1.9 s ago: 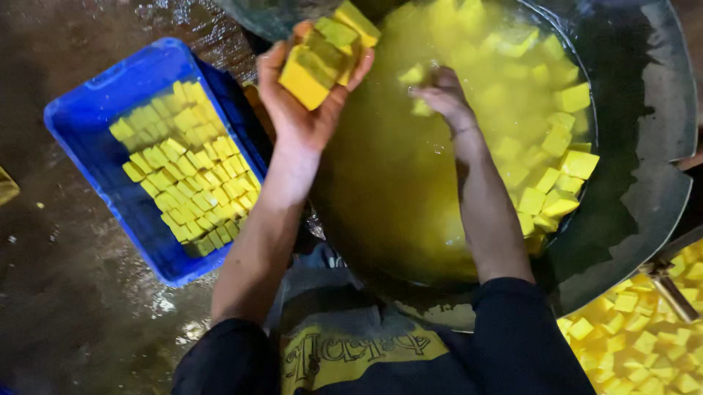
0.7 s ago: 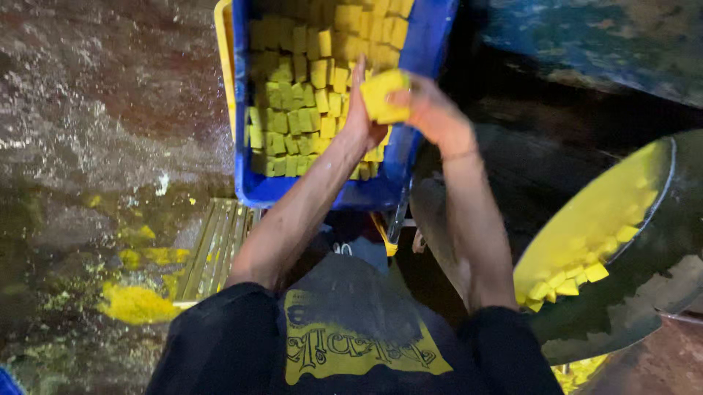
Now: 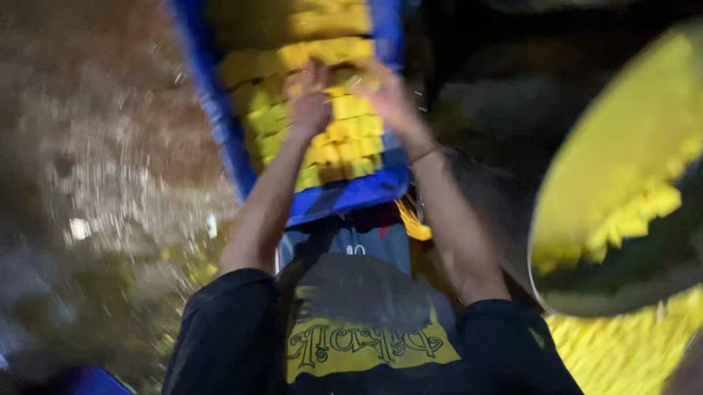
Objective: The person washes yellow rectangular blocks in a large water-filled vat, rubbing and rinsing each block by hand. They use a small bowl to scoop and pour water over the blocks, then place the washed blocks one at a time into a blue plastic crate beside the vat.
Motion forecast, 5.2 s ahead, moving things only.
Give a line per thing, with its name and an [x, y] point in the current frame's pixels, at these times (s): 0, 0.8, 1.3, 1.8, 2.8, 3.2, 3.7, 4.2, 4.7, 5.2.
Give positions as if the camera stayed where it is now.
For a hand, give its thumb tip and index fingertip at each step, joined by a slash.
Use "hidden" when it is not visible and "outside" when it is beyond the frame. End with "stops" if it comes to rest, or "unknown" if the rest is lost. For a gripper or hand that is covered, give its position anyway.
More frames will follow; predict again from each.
stack of yellow blocks: hidden hidden hidden hidden [558, 134] [578, 91] [609, 80] [481, 73] [409, 120] [266, 42]
left hand: [326, 101]/[323, 60] [470, 154]/[482, 147] [580, 195]/[590, 215] [559, 168]/[580, 154] [558, 107]/[582, 116] [575, 71]/[599, 62] [599, 63]/[632, 38] [471, 64]/[490, 30] [386, 92]/[420, 75] [293, 82]/[283, 70]
right hand: [350, 82]/[356, 58] [521, 209]/[520, 203] [597, 169]/[600, 156] [614, 99]/[620, 97] [582, 144]/[593, 127] [567, 145]/[576, 144] [590, 129]/[592, 131] [544, 156]/[546, 140] [411, 139]/[445, 68] [249, 39]/[254, 34]

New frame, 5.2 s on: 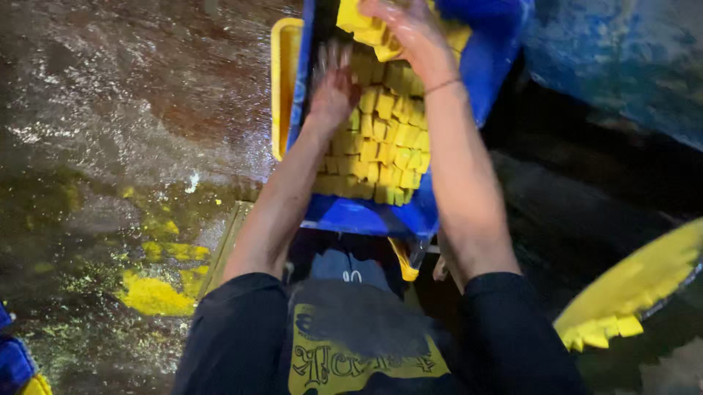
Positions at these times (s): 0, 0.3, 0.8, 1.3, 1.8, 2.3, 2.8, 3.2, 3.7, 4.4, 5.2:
stack of yellow blocks: hidden hidden hidden hidden hidden hidden [575, 220] [564, 223] [609, 178] [633, 176] [477, 155]
left hand: [369, 71]/[362, 54] [366, 101]/[358, 94] [468, 88]/[493, 41] [463, 258]/[490, 254] [485, 256]/[501, 254] [554, 243]/[568, 243] [596, 224]/[606, 213] [584, 206]/[600, 215] [625, 166]/[649, 170] [642, 172]/[681, 157] [467, 130]/[493, 122]
right hand: [362, 10]/[361, 8] [347, 7]/outside [441, 247]/[448, 211] [488, 287]/[497, 279] [555, 280]/[568, 265] [628, 218]/[631, 218] [594, 253]/[602, 239] [621, 230]/[623, 221] [652, 199]/[662, 192] [642, 209]/[644, 195] [489, 181]/[566, 147]

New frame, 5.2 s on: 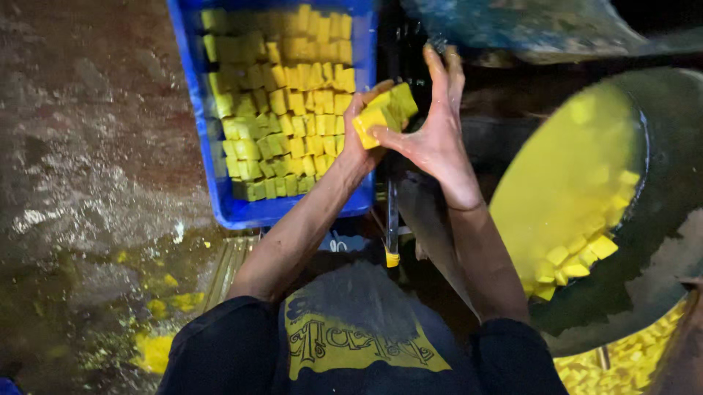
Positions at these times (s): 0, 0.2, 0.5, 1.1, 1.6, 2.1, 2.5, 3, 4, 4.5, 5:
stack of yellow blocks: [384, 114] [358, 117] [334, 37] [314, 58] hidden hidden hidden hidden hidden hidden hidden
stack of yellow blocks: hidden hidden hidden hidden hidden hidden hidden hidden [529, 158] [494, 152] [453, 144]
left hand: [370, 95]/[393, 83] [337, 79]/[367, 81] [331, 73]/[319, 60] [297, 99]/[299, 79] [486, 198]/[509, 189] [410, 190]/[417, 189] [495, 147]/[510, 145] [490, 123]/[514, 119] [532, 136]/[549, 147] unknown
right hand: [387, 128]/[426, 73] [349, 117]/[344, 91] [326, 25]/[329, 24] [339, 118]/[354, 88] [510, 243]/[525, 235] [458, 234]/[464, 222] [533, 161]/[534, 169] [547, 132]/[548, 126] [498, 208]/[495, 204] [462, 195]/[465, 197] [479, 191]/[477, 175]

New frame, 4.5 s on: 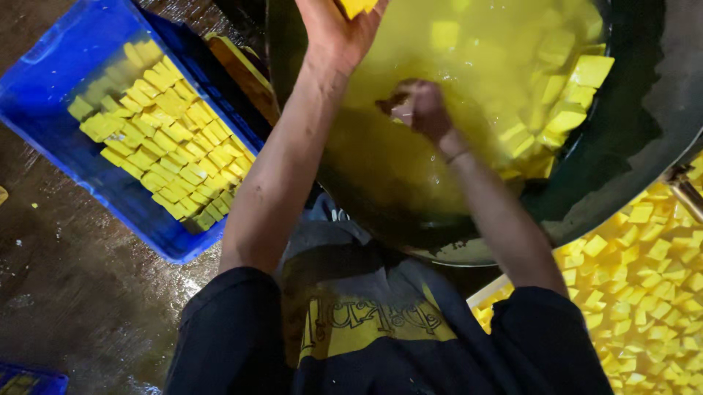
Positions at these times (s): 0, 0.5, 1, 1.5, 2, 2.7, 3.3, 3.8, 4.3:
stack of yellow blocks: [345, 41] [283, 69] [215, 100] [158, 100] hidden hidden hidden hidden hidden
right hand: [385, 106]/[392, 104] [387, 91]/[379, 74] [194, 110]/[196, 80] [131, 94]/[131, 90] [62, 68]/[78, 58] [412, 171]/[422, 146] [430, 172]/[432, 163] [439, 16]/[449, 10] [475, 54]/[479, 30]

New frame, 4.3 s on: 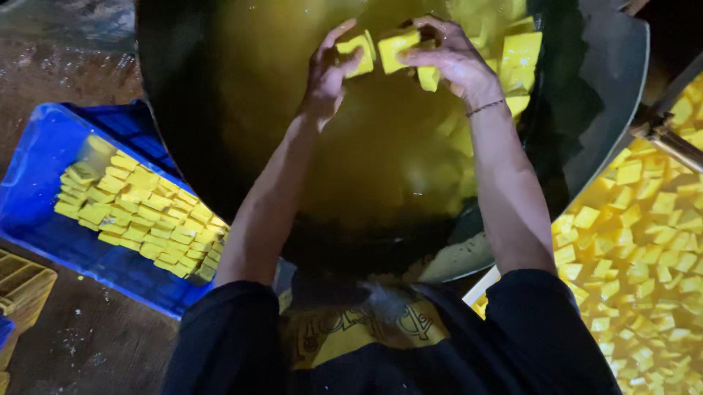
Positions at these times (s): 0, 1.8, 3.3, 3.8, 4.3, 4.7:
stack of yellow blocks: [356, 54] hidden [100, 147] hidden hidden hidden
right hand: [398, 57]/[399, 29] [328, 115]/[321, 98] [88, 160]/[89, 118] unknown

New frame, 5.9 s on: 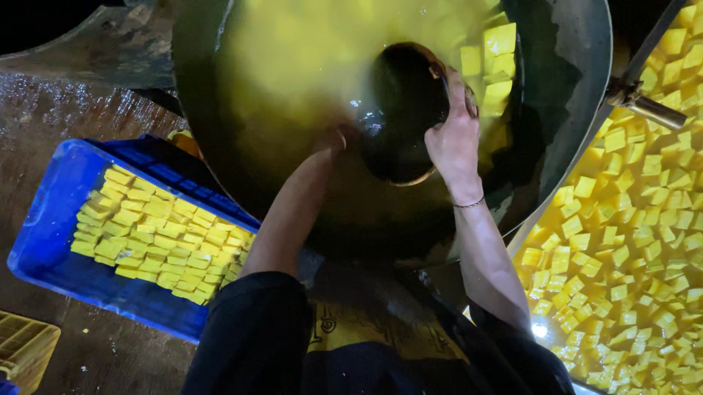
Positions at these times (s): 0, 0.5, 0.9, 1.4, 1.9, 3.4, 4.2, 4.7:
dark brown bowl: [404, 114] [427, 105] [519, 11] [553, 1] outside [391, 110] outside hidden
left hand: [359, 114]/[349, 90] [376, 112]/[364, 95] [455, 37]/[453, 10] outside outside [355, 102]/[348, 85] outside outside
right hand: [448, 124]/[454, 65] [479, 122]/[505, 69] [655, 36]/[666, 3] outside outside [428, 116]/[434, 62] outside unknown

